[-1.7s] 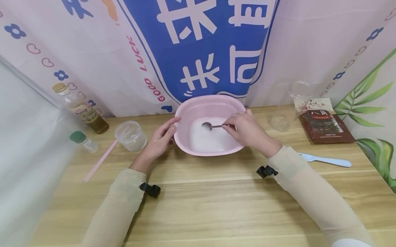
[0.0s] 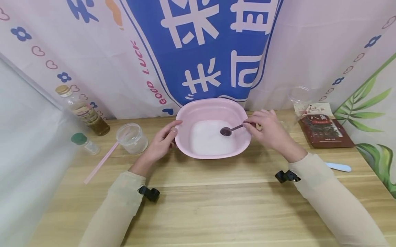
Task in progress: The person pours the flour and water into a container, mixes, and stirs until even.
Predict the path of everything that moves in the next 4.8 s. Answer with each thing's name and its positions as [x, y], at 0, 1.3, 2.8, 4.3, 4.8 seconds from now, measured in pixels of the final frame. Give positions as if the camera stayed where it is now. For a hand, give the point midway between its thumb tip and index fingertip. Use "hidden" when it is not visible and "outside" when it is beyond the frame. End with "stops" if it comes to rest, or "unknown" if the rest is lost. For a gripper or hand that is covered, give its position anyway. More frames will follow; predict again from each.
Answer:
dark brown spoon: [235, 128] [221, 132] [207, 122] [218, 121] [232, 119]
right hand: [238, 125] [228, 127] [208, 121] [220, 120] [232, 119]

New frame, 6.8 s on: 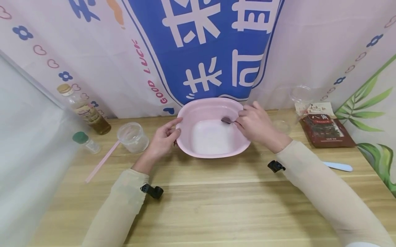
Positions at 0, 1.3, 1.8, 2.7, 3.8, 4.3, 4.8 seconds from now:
dark brown spoon: [232, 121] [234, 125] [217, 143] [206, 142] [211, 138] [219, 131] [234, 120]
right hand: [230, 123] [237, 120] [223, 134] [209, 135] [214, 134] [224, 129] [237, 118]

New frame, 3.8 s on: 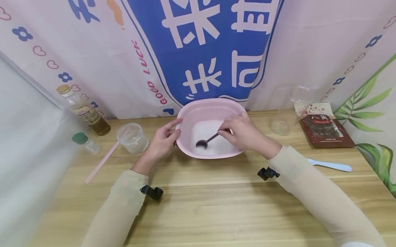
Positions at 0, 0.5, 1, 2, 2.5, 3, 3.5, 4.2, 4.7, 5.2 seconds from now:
dark brown spoon: [210, 139] [219, 131] [234, 120] [214, 145] [231, 123] [208, 145] [231, 124] [207, 139] [228, 120] [212, 129]
right hand: [214, 135] [224, 129] [237, 119] [220, 139] [232, 122] [213, 138] [235, 122] [211, 134] [228, 120] [216, 126]

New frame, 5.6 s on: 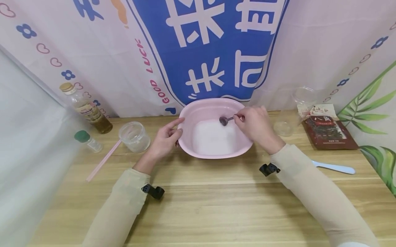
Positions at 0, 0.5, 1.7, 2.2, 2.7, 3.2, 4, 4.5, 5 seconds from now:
dark brown spoon: [230, 119] [210, 131] [233, 122] [227, 134] [217, 147] [226, 130] [223, 139] [217, 144] [233, 125]
right hand: [229, 118] [212, 133] [236, 121] [231, 131] [223, 142] [231, 128] [228, 136] [224, 140] [238, 125]

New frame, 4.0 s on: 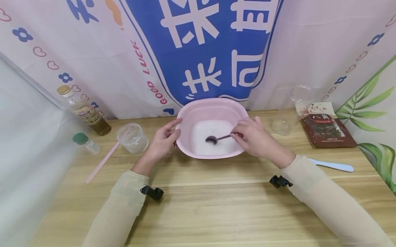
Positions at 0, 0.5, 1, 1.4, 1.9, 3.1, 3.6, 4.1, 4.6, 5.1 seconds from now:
dark brown spoon: [220, 139] [215, 144] [231, 125] [228, 123] [208, 138] [232, 123] [220, 139] [226, 135] [237, 120] [235, 141]
right hand: [226, 136] [222, 140] [235, 125] [229, 124] [213, 137] [234, 122] [225, 135] [232, 130] [238, 119] [238, 133]

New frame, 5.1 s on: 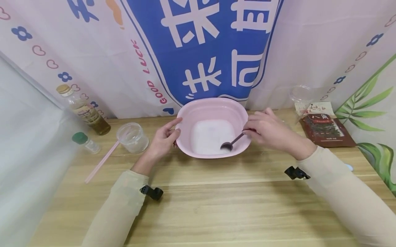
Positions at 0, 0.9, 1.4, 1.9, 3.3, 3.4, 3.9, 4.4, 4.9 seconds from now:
dark brown spoon: [235, 141] [233, 119] [228, 139] [219, 124] [212, 124] [216, 120] [216, 131] [224, 142] [233, 120]
right hand: [238, 133] [235, 116] [232, 130] [224, 119] [217, 121] [219, 118] [223, 128] [231, 135] [237, 119]

